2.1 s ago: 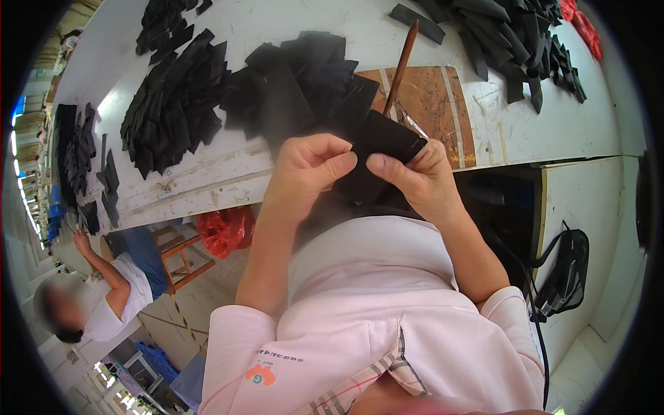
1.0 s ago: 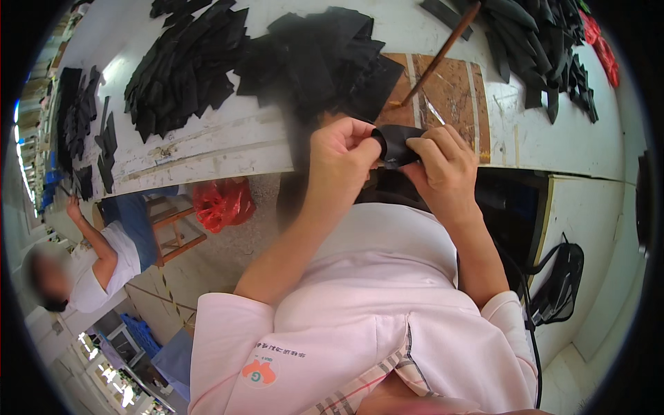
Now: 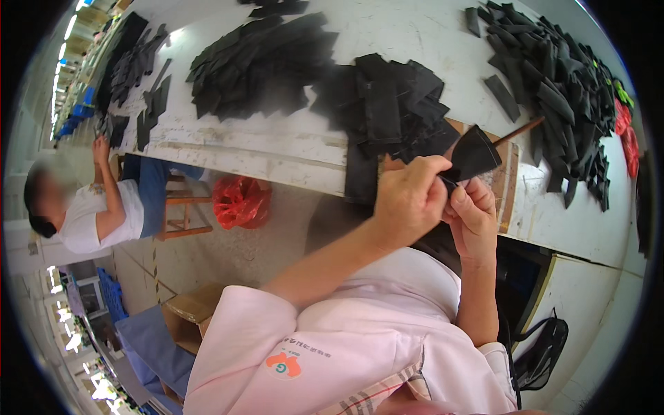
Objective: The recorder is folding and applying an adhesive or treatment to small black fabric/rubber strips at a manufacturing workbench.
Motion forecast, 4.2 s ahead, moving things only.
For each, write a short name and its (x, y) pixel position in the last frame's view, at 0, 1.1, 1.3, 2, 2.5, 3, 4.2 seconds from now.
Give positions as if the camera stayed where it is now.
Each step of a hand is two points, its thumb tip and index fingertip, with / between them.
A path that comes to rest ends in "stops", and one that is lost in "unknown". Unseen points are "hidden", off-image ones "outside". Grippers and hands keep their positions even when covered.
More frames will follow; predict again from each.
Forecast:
black fabric sleeve: (470, 158) (520, 205) (527, 105) (494, 121) (499, 137) (485, 129) (474, 130)
left hand: (433, 175)/(441, 160) (507, 185)/(519, 165) (507, 85)/(526, 83) (472, 103)/(489, 100) (496, 126)/(499, 106) (490, 129)/(494, 119) (471, 96)/(481, 92)
right hand: (458, 187)/(454, 196) (541, 179)/(527, 196) (548, 104)/(537, 129) (504, 116)/(494, 131) (505, 127)/(491, 141) (473, 155)/(484, 158) (461, 160)/(476, 165)

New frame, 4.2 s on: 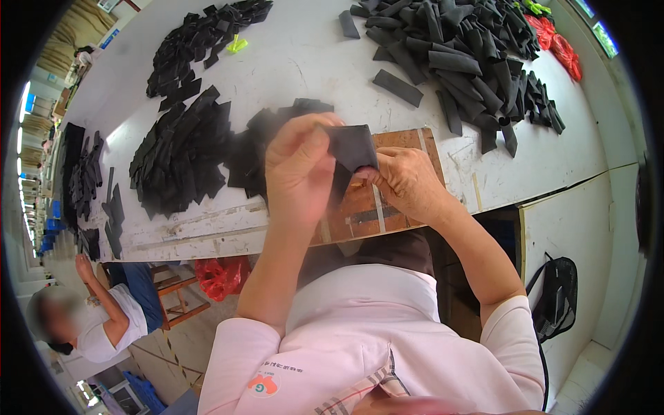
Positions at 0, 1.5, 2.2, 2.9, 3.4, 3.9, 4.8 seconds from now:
black fabric sleeve: hidden (368, 204) (366, 214) (362, 220) (354, 214) (350, 202) (364, 237)
left hand: (317, 135)/(327, 124) (329, 205)/(329, 201) (349, 210)/(355, 211) (341, 218)/(346, 218) (336, 219)/(337, 213) (337, 213)/(334, 204) (341, 258)/(356, 224)
right hand: (361, 180)/(380, 177) (365, 210)/(377, 211) (380, 224)/(387, 222) (382, 227)/(386, 225) (353, 252)/(370, 221) (356, 225)/(357, 213) (366, 233)/(370, 237)

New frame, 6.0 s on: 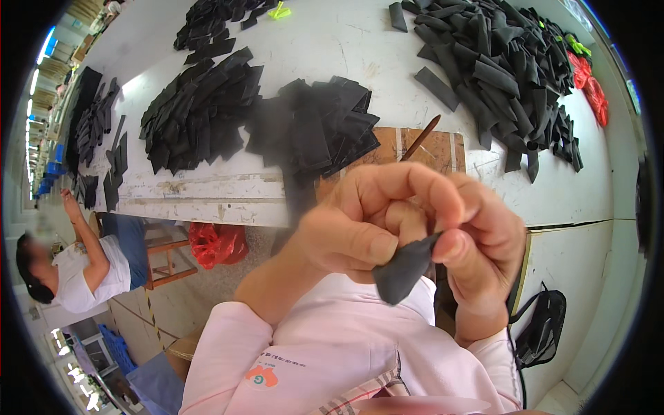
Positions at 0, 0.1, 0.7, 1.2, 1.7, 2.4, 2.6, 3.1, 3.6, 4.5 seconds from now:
black fabric sleeve: (405, 268) (448, 237) (442, 129) (441, 148) (433, 135) (424, 147) (429, 139) (413, 126) (395, 125) (430, 122)
left hand: (374, 250)/(455, 211) (418, 164)/(476, 144) (405, 117)/(420, 101) (417, 145)/(413, 126) (414, 130)/(414, 116) (393, 137)/(411, 125) (419, 136)/(422, 109) (402, 138)/(395, 128) (380, 138)/(375, 130) (442, 140)/(441, 120)
right hand: (435, 244)/(439, 231) (507, 200)/(478, 194) (447, 102)/(441, 128) (445, 125)/(435, 142) (439, 113)/(428, 132) (427, 120)/(422, 146) (434, 111)/(429, 137) (415, 150)/(437, 145) (401, 154)/(427, 155) (409, 174)/(428, 161)

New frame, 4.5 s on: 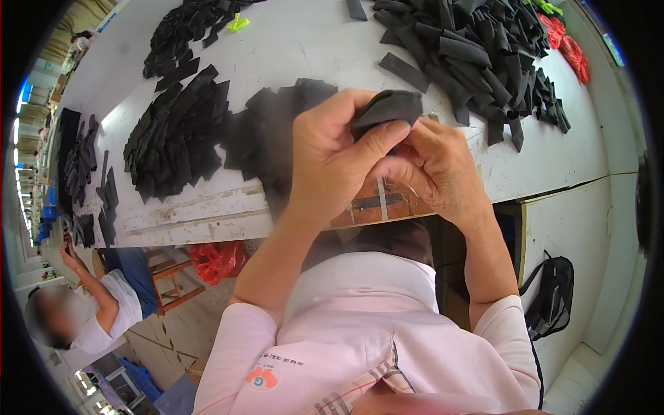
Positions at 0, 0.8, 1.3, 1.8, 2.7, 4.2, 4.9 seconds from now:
black fabric sleeve: (388, 111) (399, 131) (364, 129) hidden hidden hidden hidden
black fabric sleeve: hidden hidden hidden hidden (340, 216) (349, 203) (348, 195)
left hand: (401, 128)/(398, 107) (390, 129)/(400, 104) (321, 113)/(327, 105) (301, 169)/(283, 161) (330, 220)/(316, 201) (359, 218)/(355, 213) (333, 196)/(332, 179)
right hand: (376, 169)/(397, 150) (377, 151)/(382, 141) (365, 161)/(393, 159) (478, 32)/(454, 60) (333, 215)/(336, 215) (360, 230)/(365, 205) (365, 199)/(364, 205)

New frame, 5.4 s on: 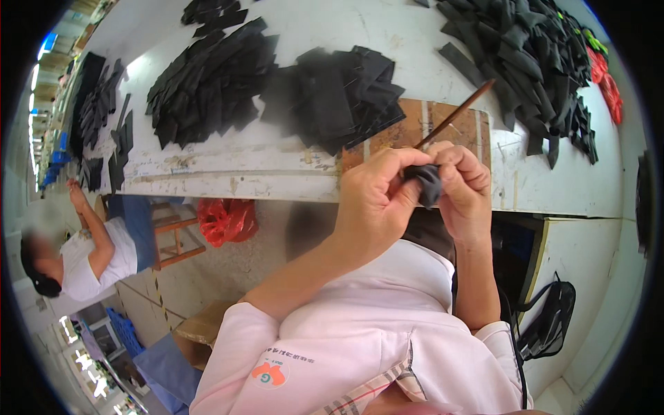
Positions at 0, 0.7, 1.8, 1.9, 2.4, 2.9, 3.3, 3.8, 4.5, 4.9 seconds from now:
black fabric sleeve: (424, 184) (463, 110) (457, 116) (446, 109) (439, 93) (447, 110) (449, 119) (427, 106) (441, 67) (460, 68)
left hand: (420, 187)/(428, 164) (449, 106)/(455, 88) (447, 114)/(454, 98) (446, 110)/(448, 97) (478, 117)/(477, 96) (467, 128)/(470, 120) (477, 118)/(488, 107) (405, 64)/(423, 67) (419, 143)/(448, 147) (367, 387)/(345, 382)
right hand: (453, 169)/(446, 174) (470, 87)/(457, 105) (480, 99)/(462, 107) (463, 127)/(465, 107) (441, 128)/(455, 128) (437, 136)/(438, 132) (437, 139)/(438, 137) (427, 139)/(441, 136) (437, 128)/(441, 133) (491, 124)/(464, 142)

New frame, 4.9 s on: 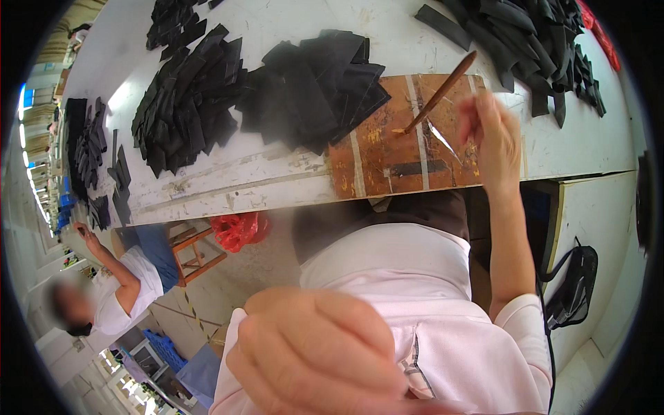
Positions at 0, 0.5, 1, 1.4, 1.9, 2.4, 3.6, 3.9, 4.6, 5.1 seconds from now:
black fabric sleeve: (435, 30) (462, 26) stops
black fabric sleeve: hidden hidden (386, 193) (403, 199) (406, 216) (405, 221) (381, 155) (394, 155) (432, 167) (433, 72)
left hand: outside/(331, 409) (293, 91)/(283, 90) (357, 193)/(349, 174) (366, 196)/(368, 181) (387, 185)/(388, 178) (392, 201)/(394, 195) (370, 161)/(360, 144) (379, 164)/(378, 145) (420, 157)/(422, 141) (393, 64)/(413, 57)
right hand: (486, 90)/(459, 113) (416, 158)/(412, 174) (412, 180)/(410, 159) (407, 197)/(423, 197) (407, 214)/(422, 202) (411, 218)/(419, 204) (400, 157)/(400, 152) (409, 167)/(409, 176) (452, 149)/(451, 157) (448, 57)/(442, 91)

